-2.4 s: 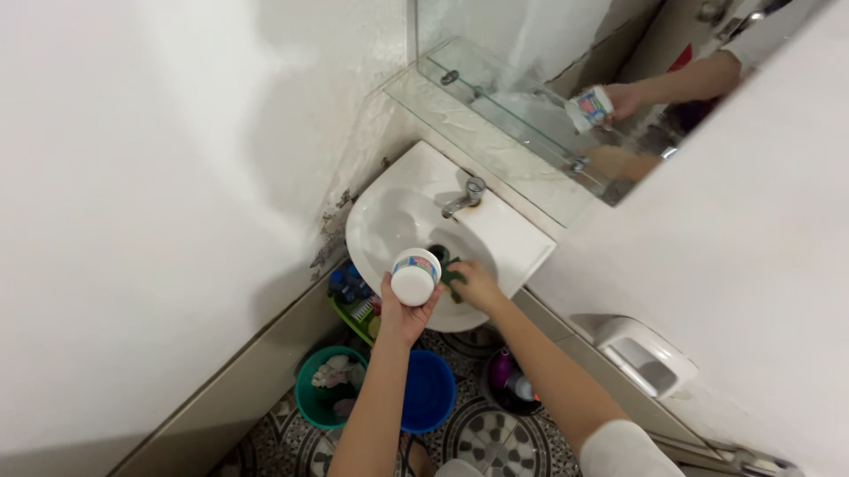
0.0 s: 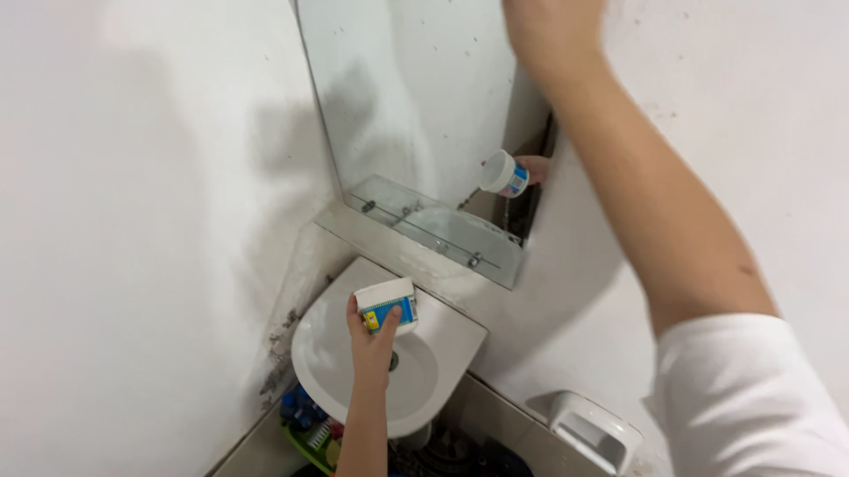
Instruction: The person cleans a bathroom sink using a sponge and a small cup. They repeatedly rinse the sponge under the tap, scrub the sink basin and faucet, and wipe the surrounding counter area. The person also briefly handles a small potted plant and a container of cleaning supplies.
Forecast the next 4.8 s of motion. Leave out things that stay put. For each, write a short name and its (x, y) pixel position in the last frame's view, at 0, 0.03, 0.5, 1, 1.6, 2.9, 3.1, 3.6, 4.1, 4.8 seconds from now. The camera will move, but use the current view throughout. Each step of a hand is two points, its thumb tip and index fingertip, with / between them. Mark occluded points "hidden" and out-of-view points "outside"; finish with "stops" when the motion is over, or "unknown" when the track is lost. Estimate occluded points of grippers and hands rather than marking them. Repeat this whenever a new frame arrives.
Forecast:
small white cup with blue label: (387, 307) (387, 306) (380, 303) (376, 316) (373, 301) (398, 352) (394, 379) (340, 414) (315, 414) (354, 379)
yellow and green sponge: hidden hidden (455, 135) (393, 135) hidden (477, 278) (494, 304) (401, 371) (438, 346) (487, 314)
left hand: (394, 308)/(354, 295) (394, 308)/(354, 295) (388, 301)/(348, 292) (384, 311)/(343, 309) (384, 296)/(343, 296) (407, 355)/(363, 344) (403, 382)/(361, 369) (347, 414)/(305, 408) (325, 417)/(280, 405) (364, 380)/(326, 361)

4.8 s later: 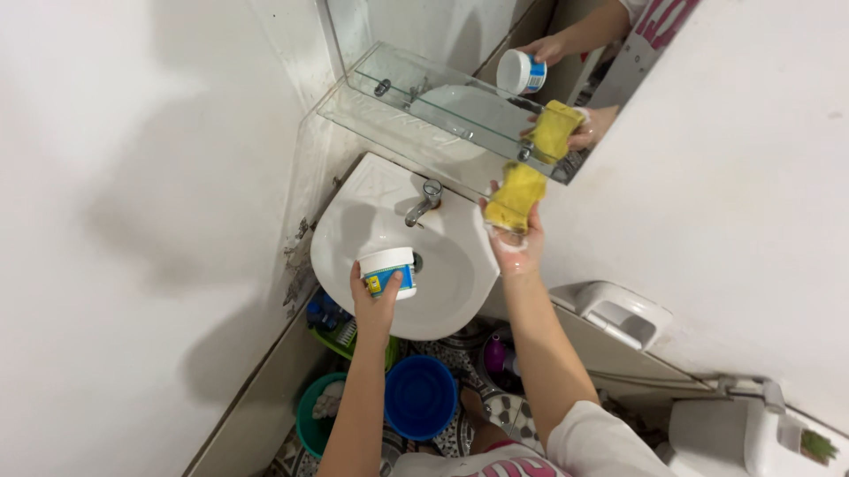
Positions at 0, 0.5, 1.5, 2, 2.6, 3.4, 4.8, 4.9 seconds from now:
small white cup with blue label: (387, 274) (333, 265) (292, 249) (337, 215) (330, 247) (398, 225) stops
yellow and green sponge: (515, 197) (402, 146) (347, 105) (415, 148) (368, 89) (478, 158) (566, 162) (556, 125)
left hand: (398, 273)/(356, 261) (341, 261)/(300, 263) (299, 245)/(262, 252) (342, 212)/(309, 211) (335, 242)/(298, 244) (405, 223)/(369, 217) stops
right hand: (536, 201)/(519, 181) (423, 141)/(402, 129) (362, 93)/(342, 92) (429, 135)/(404, 129) (380, 93)/(367, 89) (487, 165)/(473, 154) (577, 177)/(590, 151) (557, 152)/(566, 128)

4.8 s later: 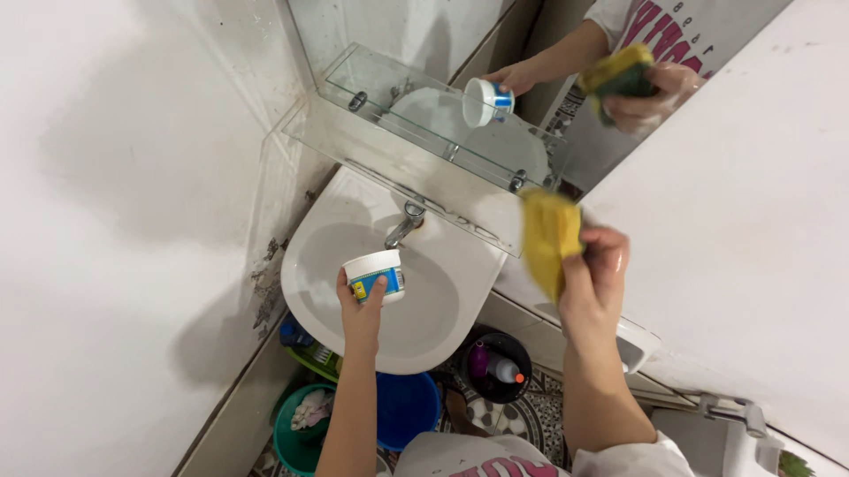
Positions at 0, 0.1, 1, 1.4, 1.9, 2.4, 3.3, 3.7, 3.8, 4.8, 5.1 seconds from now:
small white cup with blue label: (375, 277) (378, 274) (367, 270) (361, 285) (317, 319) (313, 322) (346, 292) (323, 298) (310, 301) (354, 284) (379, 280)
yellow and green sponge: (550, 241) (540, 199) (504, 197) (414, 153) (296, 142) (318, 203) (371, 260) (369, 166) (338, 150) hidden hidden
left hand: (381, 278)/(344, 269) (385, 275)/(348, 264) (374, 272)/(338, 263) (367, 285)/(330, 277) (321, 317)/(284, 318) (318, 321)/(282, 319) (351, 290)/(318, 285) (325, 297)/(292, 294) (315, 301)/(283, 300) (371, 291)/(327, 275) (390, 297)/(357, 266)
right hand: (562, 258)/(576, 233) (542, 226)/(551, 205) (497, 224)/(500, 189) (403, 186)/(409, 146) (292, 171)/(282, 140) (324, 185)/(313, 177) (385, 252)/(372, 232) (367, 187)/(362, 156) (334, 175)/(329, 144) (386, 223)/(402, 214) (400, 238)/(395, 224)

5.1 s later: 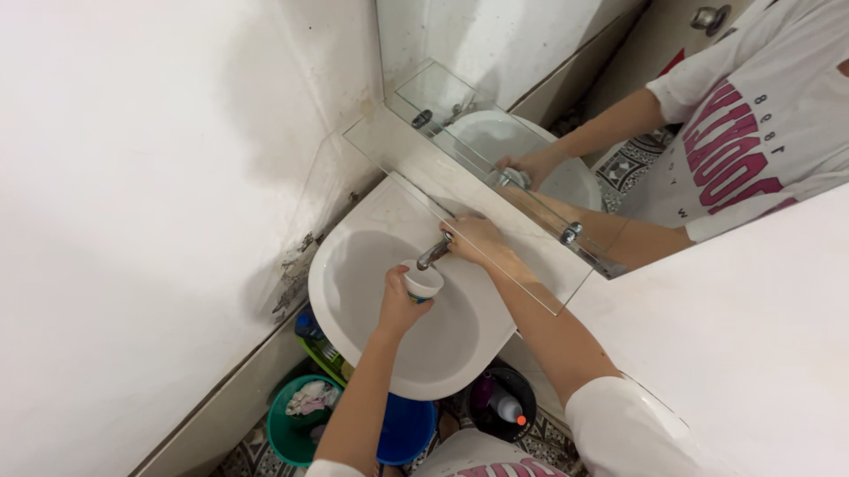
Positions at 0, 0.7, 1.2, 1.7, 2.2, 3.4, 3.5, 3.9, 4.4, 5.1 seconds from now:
small white cup with blue label: (422, 284) (403, 288) (371, 322) (359, 334) (371, 344) (353, 342) stops
yellow and green sponge: hidden (445, 308) (400, 290) (403, 284) (387, 288) (408, 291) (407, 282) (409, 283) (409, 284) (421, 282)
chrome faucet knob: (454, 229) (442, 242) stops
left hand: (431, 301)/(403, 267) (406, 277)/(376, 277) (366, 312)/(342, 306) (349, 328)/(329, 318) (361, 337)/(343, 326) (341, 338)/(325, 328) (342, 338)/(326, 328) (341, 338)/(325, 328) (343, 338)/(329, 329) (339, 336)/(322, 324)
right hand: (450, 244)/(447, 230) (453, 285)/(439, 288) (396, 287)/(391, 269) (398, 284)/(399, 273) (381, 289)/(375, 278) (400, 276)/(405, 275) (399, 282)/(400, 271) (401, 281)/(404, 272) (409, 286)/(408, 267) (413, 258)/(419, 269)

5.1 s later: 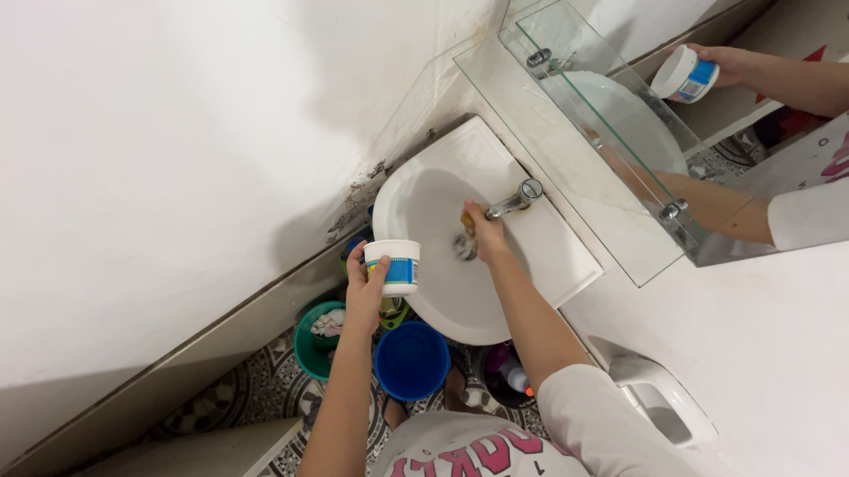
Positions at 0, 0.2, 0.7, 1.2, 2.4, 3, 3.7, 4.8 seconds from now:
small white cup with blue label: (393, 266) (396, 265) (409, 260) (448, 234) (436, 242) (493, 295) outside outside
yellow and green sponge: (468, 228) (470, 231) (463, 248) hidden (503, 240) (525, 350) outside outside
chrome faucet knob: (531, 189) (531, 189) (531, 189) (522, 196) (531, 213) stops
left hand: (384, 259)/(366, 243) (386, 256)/(371, 241) (407, 255)/(384, 243) (459, 244)/(434, 228) (414, 236)/(443, 234) (469, 281)/(501, 291) outside outside
right hand: (467, 202)/(470, 215) (466, 206)/(473, 221) (458, 227)/(459, 239) (507, 208)/(508, 174) (503, 220)/(502, 222) (528, 326)/(529, 333) outside outside

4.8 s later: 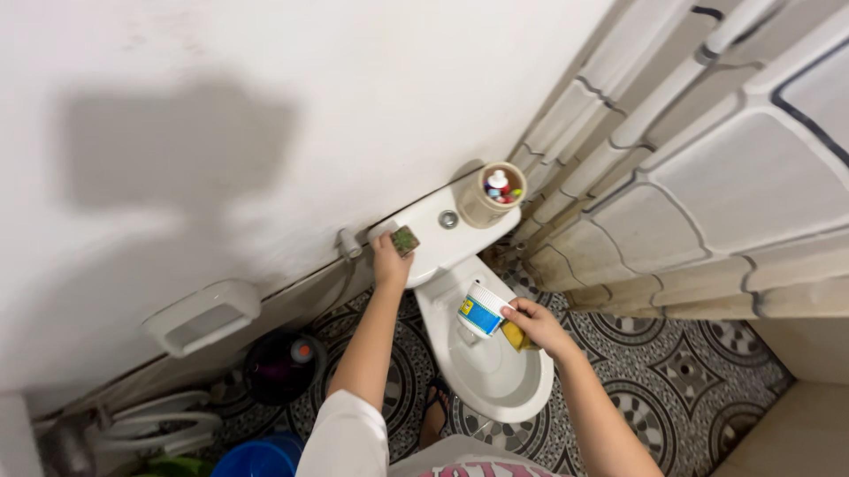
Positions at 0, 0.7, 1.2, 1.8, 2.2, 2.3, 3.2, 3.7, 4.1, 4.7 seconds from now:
small white cup with blue label: (483, 311) (217, 418) outside outside (119, 433) (195, 392) (399, 291) (318, 330) outside outside
yellow and green sponge: (516, 334) (275, 397) outside outside (184, 411) (247, 393) (385, 313) (453, 273) (233, 362) outside
small succulent in white square pot: (403, 241) outside outside hidden hidden hidden hidden hidden hidden hidden
beige toothbrush holder with toiletries: (491, 193) (491, 193) (491, 193) (491, 193) (491, 193) (491, 193) (490, 212) (409, 253) (144, 393) outside
left hand: (413, 253)/(388, 231) outside outside outside (171, 444)/(78, 437) (231, 416)/(175, 389) (413, 316)/(391, 305) (342, 347)/(313, 343) outside outside
right hand: (503, 309)/(505, 317) (244, 402)/(250, 390) outside outside (166, 441)/(167, 413) (230, 408)/(231, 384) (482, 236)/(497, 222) (436, 275)/(440, 249) (216, 384)/(203, 353) outside

